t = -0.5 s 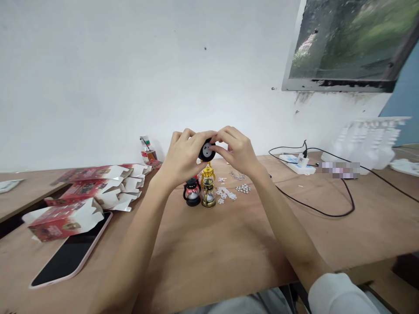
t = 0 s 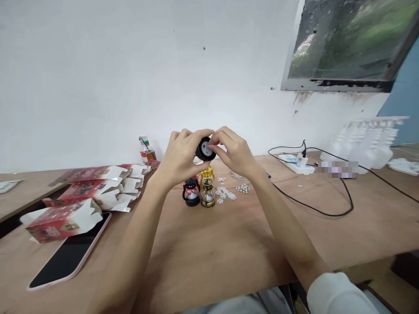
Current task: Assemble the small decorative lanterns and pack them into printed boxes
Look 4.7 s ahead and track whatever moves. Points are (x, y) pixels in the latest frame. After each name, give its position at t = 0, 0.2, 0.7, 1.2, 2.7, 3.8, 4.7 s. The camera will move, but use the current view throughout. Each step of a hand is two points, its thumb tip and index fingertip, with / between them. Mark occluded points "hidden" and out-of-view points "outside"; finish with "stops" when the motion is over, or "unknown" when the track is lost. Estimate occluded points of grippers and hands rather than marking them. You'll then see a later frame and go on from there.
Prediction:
black mini lantern: (204, 149) (203, 148) (193, 146) (195, 145) (199, 152) (198, 153) (205, 152)
left hand: (207, 158)/(212, 135) (209, 158)/(212, 133) (197, 155)/(201, 131) (200, 153)/(202, 131) (202, 159)/(209, 136) (201, 161)/(206, 140) (210, 163)/(211, 155)
right hand: (211, 145)/(212, 148) (211, 144)/(211, 147) (222, 158)/(222, 158) (226, 174)/(224, 175) (206, 152)/(203, 156) (209, 156)/(206, 160) (220, 183)/(226, 179)

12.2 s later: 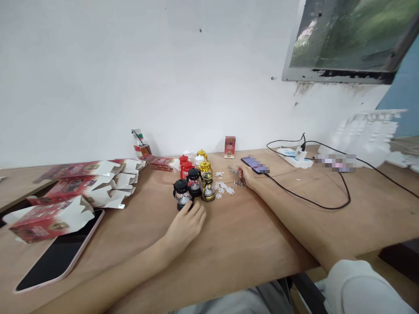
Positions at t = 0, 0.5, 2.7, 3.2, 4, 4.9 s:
black mini lantern: (183, 194) (183, 198) (192, 199) stops
left hand: (195, 219)/(202, 215) (182, 197)/(175, 182) unknown

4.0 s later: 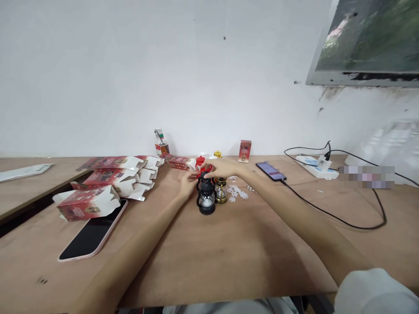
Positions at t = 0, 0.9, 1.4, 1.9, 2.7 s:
gold mini lantern: (221, 190) (221, 190) (221, 190) (221, 186) (218, 180)
red mini lantern: (205, 170) (197, 172) (196, 171) (197, 170) (198, 168)
left hand: (200, 179)/(199, 175) (194, 172)/(192, 173) (190, 169)/(190, 172) (187, 171)/(187, 171) (207, 200)/(201, 188)
right hand: (205, 176)/(201, 170) (202, 173)/(198, 169) (199, 174)/(194, 171) (221, 189)/(218, 179) (223, 182)/(221, 175)

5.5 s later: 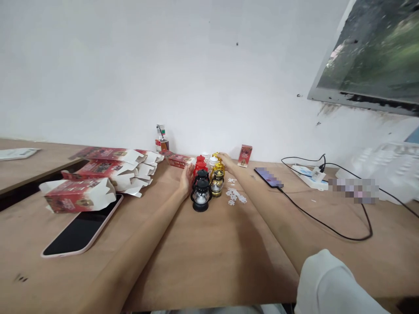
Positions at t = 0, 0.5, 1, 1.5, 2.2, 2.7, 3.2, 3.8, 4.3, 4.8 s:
red printed lantern box: (245, 156) (245, 156) (244, 155) (254, 139) (240, 136) (226, 137) (232, 141) (233, 153) (235, 149) (232, 141)
gold mini lantern: hidden hidden hidden hidden hidden hidden hidden (240, 157) (248, 147) (256, 137)
left hand: (186, 166)/(193, 162) (185, 166)/(190, 163) (185, 166)/(191, 163) (166, 140)/(162, 137) (219, 135)/(213, 132) (209, 135)/(205, 132) (212, 139)/(211, 141) (210, 159)/(213, 142) (214, 158)/(212, 135) (213, 147)/(206, 130)

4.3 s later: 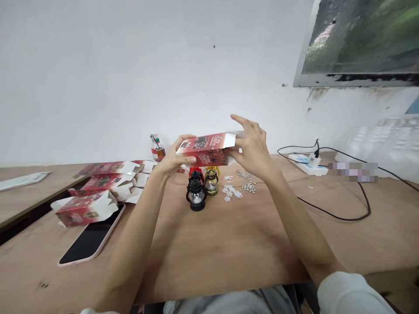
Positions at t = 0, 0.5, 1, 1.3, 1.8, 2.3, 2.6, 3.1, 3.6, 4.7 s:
red printed lantern box: (206, 150) (202, 143) (158, 146) (143, 137) (195, 135) (211, 146) (210, 144) (221, 136) (220, 140) (214, 156)
gold mini lantern: (224, 146) (230, 135) (231, 158) (222, 199) (221, 207) stops
left hand: (197, 160)/(195, 139) (193, 150)/(188, 135) (157, 147)/(147, 134) (142, 135)/(108, 115) (199, 149)/(179, 119) (215, 161)/(215, 128) (214, 154)/(210, 128) (212, 156)/(211, 135) (214, 158)/(211, 144) (197, 164)/(213, 151)
right hand: (227, 148)/(220, 141) (239, 131)/(238, 124) (243, 136)/(242, 138) (222, 179)/(221, 182) (206, 185)/(211, 180) (215, 158)/(214, 134) (225, 153)/(215, 131) (225, 148)/(217, 126) (227, 148)/(215, 128) (227, 156)/(208, 145)

